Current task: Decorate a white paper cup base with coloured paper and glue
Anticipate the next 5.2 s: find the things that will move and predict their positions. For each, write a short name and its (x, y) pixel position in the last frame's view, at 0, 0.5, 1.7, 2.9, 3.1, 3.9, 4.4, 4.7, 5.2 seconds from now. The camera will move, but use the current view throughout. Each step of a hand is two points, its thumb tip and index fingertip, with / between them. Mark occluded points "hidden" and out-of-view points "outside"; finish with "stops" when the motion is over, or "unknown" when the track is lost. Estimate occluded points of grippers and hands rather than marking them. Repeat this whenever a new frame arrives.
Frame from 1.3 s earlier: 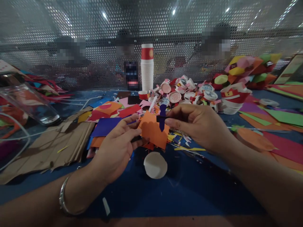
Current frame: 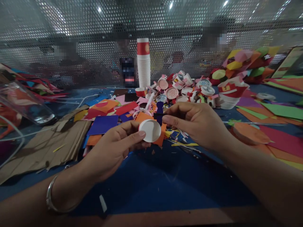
white paper cup base: (150, 131) (146, 130) (149, 128) (138, 123) (141, 125) (140, 130) (140, 136) (143, 146) (147, 143)
purple paper cutout with black strip: (160, 113) (157, 114) hidden (156, 121) (156, 121) (155, 120) (150, 129) (145, 134) (147, 133)
left hand: (148, 131)/(151, 128) (144, 131)/(147, 127) (142, 127)/(147, 131) (142, 125)/(139, 121) (144, 125)/(145, 114) (139, 126)/(141, 123) (146, 139)/(143, 127) (147, 138)/(140, 124) (149, 139)/(144, 122)
right hand: (160, 119)/(166, 121) (160, 119)/(162, 121) (155, 127)/(158, 130) (160, 120)/(161, 124) (160, 120)/(160, 126) (161, 119)/(163, 128) (154, 126)/(159, 136) (147, 131)/(155, 140) (149, 132)/(153, 139)

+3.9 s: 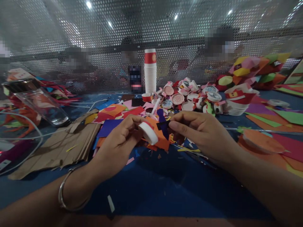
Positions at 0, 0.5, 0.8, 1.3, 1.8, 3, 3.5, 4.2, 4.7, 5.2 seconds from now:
white paper cup base: (148, 133) (148, 139) (150, 148) (155, 146) (154, 143) (149, 128) (147, 125) (149, 129) (151, 128) (142, 118)
purple paper cutout with black strip: (163, 124) (158, 133) (153, 137) (154, 136) (155, 136) (156, 124) (155, 122) (149, 127) (148, 127) (140, 118)
left hand: (148, 130)/(149, 127) (153, 142)/(151, 131) (155, 141)/(148, 127) (157, 142)/(152, 126) (165, 153)/(160, 128) (154, 141)/(149, 115) (151, 138)/(147, 112) (155, 145)/(149, 116) (156, 144)/(149, 116) (146, 131)/(138, 109)
right hand: (168, 124)/(171, 132) (162, 129)/(167, 140) (155, 134)/(162, 143) (157, 136)/(160, 142) (160, 135)/(160, 141) (166, 126)/(163, 124) (163, 126)/(163, 125) (163, 126)/(162, 123) (162, 127)/(162, 126) (167, 140)/(162, 135)

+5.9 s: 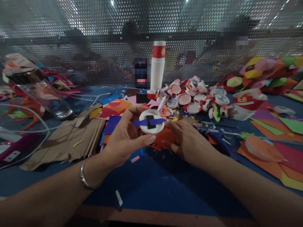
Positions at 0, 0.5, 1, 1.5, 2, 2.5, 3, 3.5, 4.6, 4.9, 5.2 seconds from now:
white paper cup base: (151, 122) (155, 127) (157, 129) (158, 132) (161, 136) (157, 137) (158, 140) (160, 138) (160, 143) (161, 144) (162, 147)
orange paper square: (162, 137) (165, 142) (170, 119) (171, 127) (165, 127) (169, 139) (169, 143) (170, 143) (171, 142) stops
purple paper cutout with black strip: (150, 122) (153, 127) (155, 129) (157, 125) hidden hidden hidden hidden hidden hidden hidden
left hand: (158, 137)/(148, 111) (161, 144)/(153, 118) (164, 146)/(154, 122) (166, 143)/(156, 122) (171, 150)/(155, 125) (164, 149)/(155, 116) (168, 154)/(158, 119) unknown
right hand: (167, 140)/(164, 129) (171, 133)/(164, 124) (181, 118)/(180, 119) (177, 120)/(178, 120) (168, 126)/(169, 127) (168, 129)/(169, 130) (167, 136)/(165, 134) (167, 136)/(164, 130) (173, 140)/(170, 140) stops

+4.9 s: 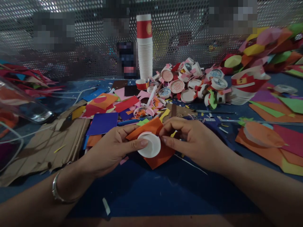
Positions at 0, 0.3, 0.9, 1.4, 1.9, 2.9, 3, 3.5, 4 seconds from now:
white paper cup base: (149, 144) (150, 147) (151, 149) (152, 151) (151, 153) (148, 154) (148, 155) (151, 164) (153, 155)
orange paper square: (157, 146) (158, 145) (159, 143) (160, 147) (159, 150) (154, 159) (153, 161) (152, 174) (158, 166)
left hand: (151, 141)/(152, 134) (152, 146)/(152, 138) (154, 148)/(156, 143) (154, 149)/(153, 146) (153, 151)/(149, 151) (155, 150)/(151, 153) (156, 152)/(150, 154) (158, 150)/(155, 161) (161, 163)/(159, 154)
right hand: (163, 138)/(161, 140) (161, 138)/(159, 140) (161, 140)/(159, 144) (162, 136)/(163, 142) (162, 136)/(165, 142) (162, 135)/(162, 135) (161, 137)/(159, 129) (155, 152)/(152, 138) (156, 144)/(156, 131)

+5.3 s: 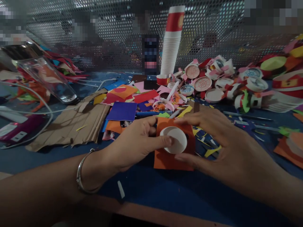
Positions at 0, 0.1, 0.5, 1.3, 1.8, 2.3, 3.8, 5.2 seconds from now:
white paper cup base: (173, 140) (172, 140) (175, 139) (172, 145) (170, 148) stops
orange paper square: (175, 151) (173, 152) (174, 154) (172, 132) stops
left hand: (183, 141)/(176, 132) (182, 140)/(173, 133) (171, 122)/(177, 127) (163, 121)/(171, 125) (157, 118)/(166, 117) (157, 119)/(170, 118) (167, 124)/(181, 126) (166, 127)/(182, 134)
right hand: (176, 151)/(178, 124) (174, 153)/(174, 128) (176, 149)/(175, 128) (175, 156)/(171, 133) (174, 158)/(168, 138) (174, 159)/(168, 137) (176, 157)/(171, 137) (175, 159)/(169, 136)

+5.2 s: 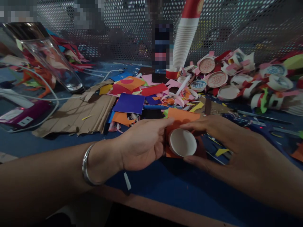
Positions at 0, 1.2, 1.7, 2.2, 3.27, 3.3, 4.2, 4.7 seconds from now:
white paper cup base: (183, 143) (182, 137) (181, 133) (180, 135) (182, 143) (182, 144) (191, 156) (185, 156)
orange paper square: (184, 124) (187, 123) (186, 119) (185, 122) (187, 129) (188, 130) (206, 139) (202, 142)
left hand: (176, 121)/(196, 128) (207, 146)/(198, 134) (204, 139)/(197, 127) (199, 142)/(196, 127) (193, 154)/(201, 128) (192, 155)/(201, 127) (207, 167)/(205, 129) (196, 164)/(194, 129)
right hand: (185, 154)/(180, 130) (189, 149)/(187, 127) (194, 146)/(191, 125) (193, 148)/(188, 127) (198, 132)/(199, 112) (197, 132)/(199, 111) (201, 143)/(192, 121) (195, 153)/(187, 132)

